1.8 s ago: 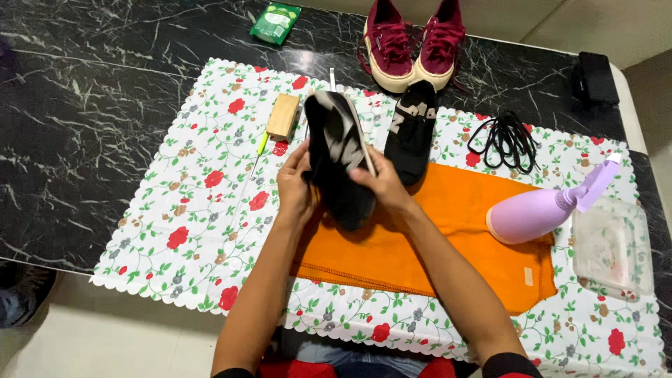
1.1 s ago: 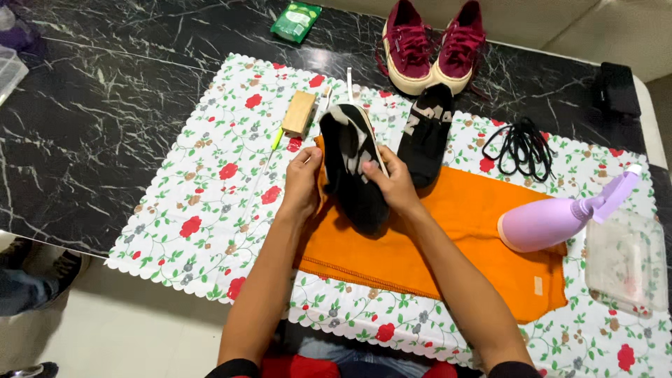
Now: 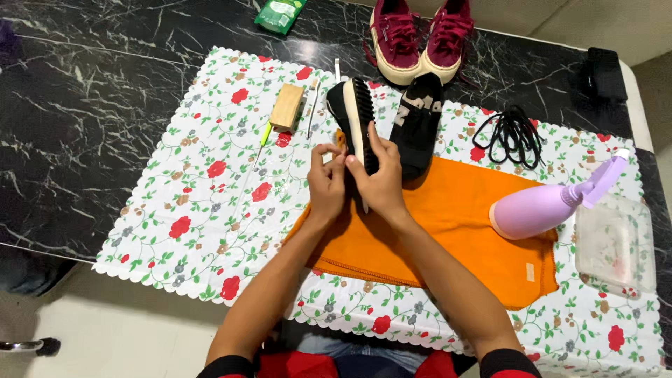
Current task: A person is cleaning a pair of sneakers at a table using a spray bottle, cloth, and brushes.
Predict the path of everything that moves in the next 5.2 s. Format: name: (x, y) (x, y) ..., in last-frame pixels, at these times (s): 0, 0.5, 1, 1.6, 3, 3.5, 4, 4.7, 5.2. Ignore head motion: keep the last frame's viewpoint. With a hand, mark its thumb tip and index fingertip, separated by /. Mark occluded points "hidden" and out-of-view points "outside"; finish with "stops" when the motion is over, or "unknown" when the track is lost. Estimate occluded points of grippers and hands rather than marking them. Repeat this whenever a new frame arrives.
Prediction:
black sneaker with white N logo: (353, 136) (363, 135) (361, 137) (361, 131) (347, 149) (368, 125) (441, 107) (412, 131) (418, 129)
left hand: (338, 158)/(341, 155) (345, 164)/(335, 131) (334, 158)/(313, 133) (328, 157)/(330, 158) (314, 143)/(316, 147) (337, 160)/(336, 164) (379, 192)/(377, 186) (338, 164)/(341, 160) (327, 160)/(338, 158)
right hand: (349, 162)/(371, 124) (367, 148)/(385, 119) (370, 148)/(388, 122) (373, 143)/(388, 114) (340, 173)/(359, 135) (353, 136)/(386, 110) (434, 111)/(449, 105) (364, 148)/(372, 167) (387, 166)/(405, 149)

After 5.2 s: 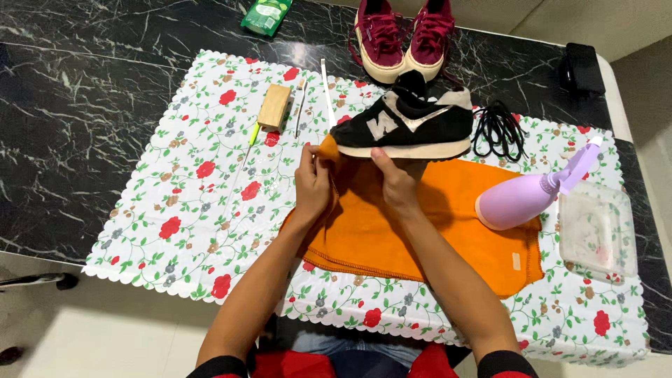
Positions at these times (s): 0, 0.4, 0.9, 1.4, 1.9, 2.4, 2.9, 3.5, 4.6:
black sneaker with white N logo: (404, 126) (397, 121) (361, 124) (388, 117) (352, 175) (388, 174) (405, 155) (359, 122) (333, 24)
left hand: (315, 159)/(325, 156) (313, 152)/(312, 143) (310, 147)/(313, 137) (321, 161)/(326, 163) (311, 150)/(312, 155) (279, 148)/(267, 144) (398, 204)/(389, 174) (358, 171)/(350, 142) (348, 148)/(332, 127)
right hand: (376, 164)/(392, 147) (398, 145)/(407, 113) (380, 128)/(390, 107) (383, 128)/(418, 103) (350, 195)/(373, 145) (404, 190)/(400, 153) (441, 166)/(428, 135) (366, 178)/(372, 157) (342, 65)/(348, 62)

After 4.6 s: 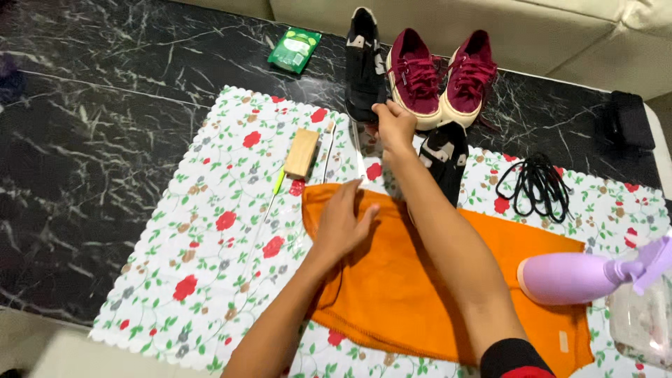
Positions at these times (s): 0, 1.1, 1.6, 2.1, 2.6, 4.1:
black sneaker with white N logo: (443, 163) (443, 163) (443, 163) (443, 163) (446, 172) (445, 180)
orange cloth: (441, 278) (442, 280) (450, 295) (450, 305) (465, 309) (465, 309)
purple spray bottle: (578, 277) (578, 277) (578, 277) (578, 277) (578, 277) (564, 273)
white toothbrush: (358, 150) (351, 141) (327, 160) (320, 172) (325, 175) (325, 175)
left hand: (379, 207)/(360, 180) (351, 232)/(327, 198) (314, 252)/(303, 226) (303, 289)/(291, 263) (407, 252)/(398, 226) (431, 223)/(420, 186)
right hand: (371, 108)/(377, 103) (361, 167)/(367, 165) (327, 169)/(329, 164) (311, 194)/(326, 177) (416, 205)/(432, 184) (582, 255)/(618, 216)

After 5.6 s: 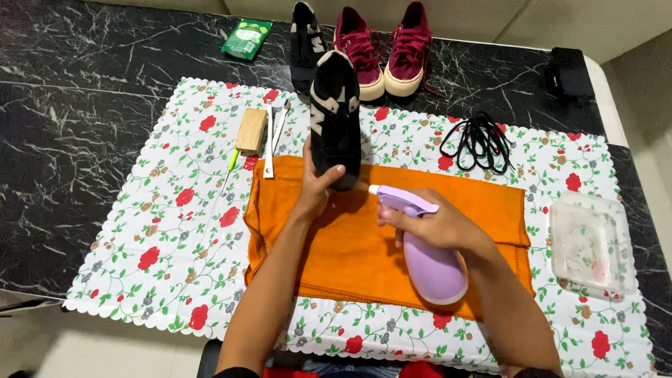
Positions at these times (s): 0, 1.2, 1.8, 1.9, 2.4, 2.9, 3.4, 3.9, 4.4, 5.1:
black sneaker with white N logo: (335, 119) (363, 147) (361, 151) (360, 151) (345, 134) (357, 156) (350, 162) (350, 141) (355, 148) (355, 156)
purple spray bottle: (430, 252) (453, 208) (470, 216) (466, 210) (439, 246) (435, 225) (440, 229) (451, 233) (442, 233) (458, 235)
left hand: (340, 164)/(312, 130) (323, 163)/(342, 171) (322, 163)/(333, 176) (321, 159)/(334, 173) (340, 167)/(334, 149) (378, 182)/(346, 167) (348, 185)/(313, 162) (346, 161)/(344, 144) (351, 154)/(342, 141) (341, 169)/(324, 149)
right hand: (379, 211)/(382, 220) (444, 150)/(434, 146) (444, 163)/(437, 164) (458, 148)/(445, 148) (388, 214)/(397, 220) (398, 189)/(390, 181) (410, 216)/(386, 182) (417, 193)/(408, 182) (402, 187)/(401, 186) (416, 190)/(415, 194)

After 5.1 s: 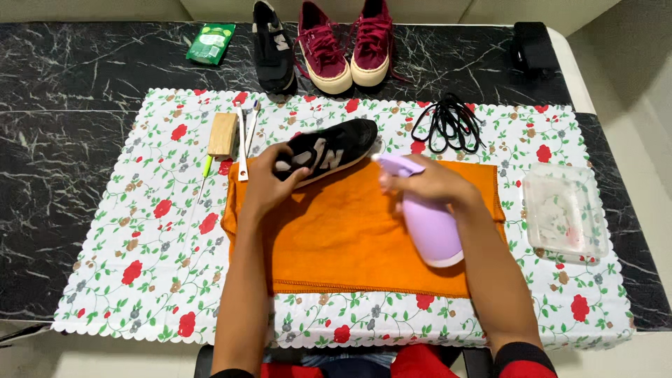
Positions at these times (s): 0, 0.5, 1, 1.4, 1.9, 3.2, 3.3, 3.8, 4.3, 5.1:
black sneaker with white N logo: (326, 152) (330, 143) (326, 141) (325, 141) (331, 145) (337, 147) (336, 148) (334, 154) (328, 148) (303, 137)
purple spray bottle: (429, 219) (414, 231) (415, 234) (407, 241) (414, 245) (407, 224) (417, 225) (426, 205) (438, 201) (428, 206)
left hand: (311, 168)/(292, 149) (299, 149)/(299, 163) (286, 146)/(288, 154) (286, 146)/(290, 155) (281, 152)/(296, 164) (287, 149)/(302, 161) (285, 151)/(297, 164) (282, 143)/(291, 160) (277, 137)/(290, 154) (257, 149)/(271, 170)
right hand: (380, 181)/(381, 184) (361, 198)/(371, 202) (354, 206)/(362, 213) (350, 215)/(356, 219) (353, 212)/(360, 216) (361, 190)/(367, 195) (367, 184)/(374, 188) (386, 158)/(388, 165) (402, 154)/(400, 156) (393, 158)/(393, 162)

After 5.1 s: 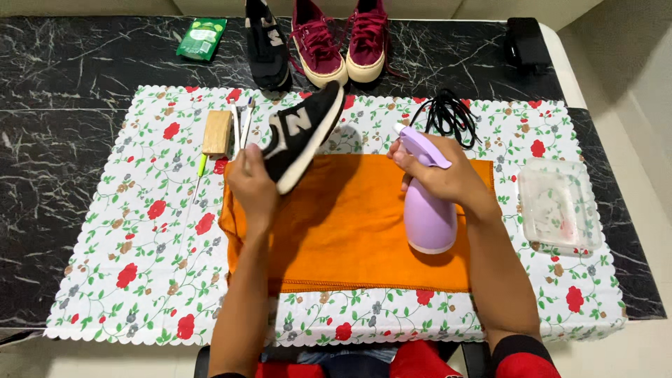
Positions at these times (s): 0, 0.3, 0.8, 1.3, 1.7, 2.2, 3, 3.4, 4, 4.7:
black sneaker with white N logo: (300, 134) (307, 137) (313, 146) (307, 134) (323, 147) (326, 153) (337, 145) (340, 147) (332, 134) (335, 136)
purple spray bottle: (429, 203) (424, 214) (433, 226) (445, 219) (442, 212) (440, 218) (402, 236) (407, 217) (411, 229) (431, 196)
left hand: (254, 147)/(268, 169) (290, 153)/(283, 167) (312, 203)/(293, 181) (349, 149)/(340, 147) (345, 133)/(347, 126) (364, 143)/(357, 139) (331, 172)/(297, 143) (331, 174)/(306, 142) (317, 159)/(298, 146) (321, 169)/(303, 153)
right hand: (393, 156)/(393, 160) (377, 177)/(385, 180) (371, 198)/(391, 205) (385, 186)/(394, 190) (394, 182)/(394, 186) (387, 188)/(390, 189) (349, 200)/(354, 201) (362, 181)/(365, 184) (360, 191)/(365, 193) (404, 148)/(403, 148)

